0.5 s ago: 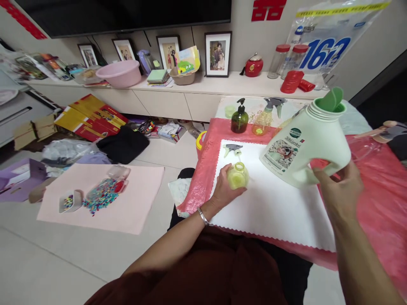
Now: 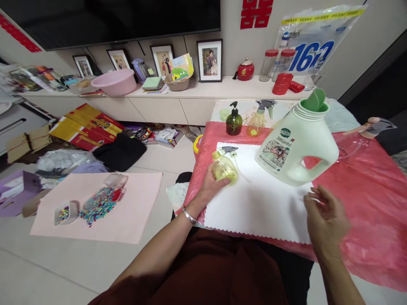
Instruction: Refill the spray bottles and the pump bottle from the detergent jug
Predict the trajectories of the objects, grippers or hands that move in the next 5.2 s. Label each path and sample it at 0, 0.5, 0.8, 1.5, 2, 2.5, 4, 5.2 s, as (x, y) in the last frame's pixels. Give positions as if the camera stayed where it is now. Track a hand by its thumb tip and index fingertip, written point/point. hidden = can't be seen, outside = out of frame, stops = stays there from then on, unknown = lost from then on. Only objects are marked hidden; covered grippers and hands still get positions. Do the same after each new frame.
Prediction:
yellow translucent spray bottle: (225, 169) (231, 179) (231, 179) (232, 178) (233, 179) (233, 178) (228, 182) (229, 183)
grey and green trigger spray head: (230, 151) (230, 151) (228, 151) (275, 121) (247, 161) (247, 164) (235, 168) (229, 170)
left hand: (231, 179)/(221, 163) (238, 193)/(224, 168) (239, 193)/(224, 168) (242, 193)/(226, 167) (243, 194)/(226, 167) (243, 193)/(227, 166) (230, 169)/(233, 166) (228, 172)/(229, 169)
right hand: (305, 196)/(317, 186) (241, 160)/(243, 160) (229, 153)/(234, 154) (258, 131)/(268, 134) (238, 169)/(237, 164) (239, 169)/(236, 159) (234, 174)/(232, 167) (236, 176)/(232, 169)

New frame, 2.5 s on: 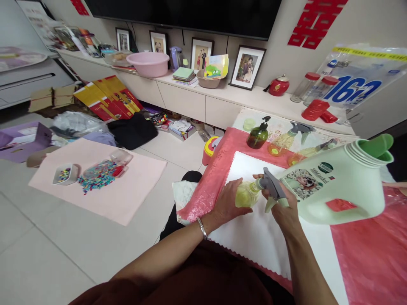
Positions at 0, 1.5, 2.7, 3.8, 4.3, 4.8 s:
yellow translucent spray bottle: (247, 194) (248, 200) (246, 201) stops
grey and green trigger spray head: (272, 187) (259, 188) (251, 187) stops
left hand: (254, 213)/(243, 180) (258, 189)/(256, 185) (251, 190)/(250, 186) (253, 189)/(250, 188) stops
right hand: (263, 190)/(260, 178) (254, 193)/(253, 185) (254, 195)/(251, 186) (252, 196)/(250, 186) (248, 197)/(251, 189) (248, 196)/(251, 188)

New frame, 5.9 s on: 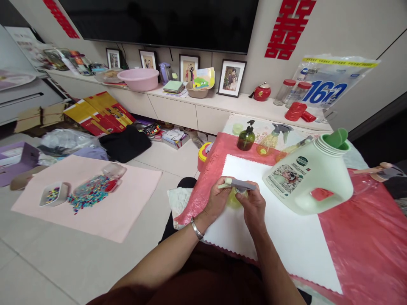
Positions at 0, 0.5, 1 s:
yellow translucent spray bottle: (235, 199) (261, 202) (396, 252)
grey and green trigger spray head: (238, 185) (293, 184) outside
left hand: (234, 185)/(233, 183) (228, 191)/(229, 186) (232, 198)/(237, 194)
right hand: (238, 193)/(241, 186) (287, 192)/(285, 188) outside

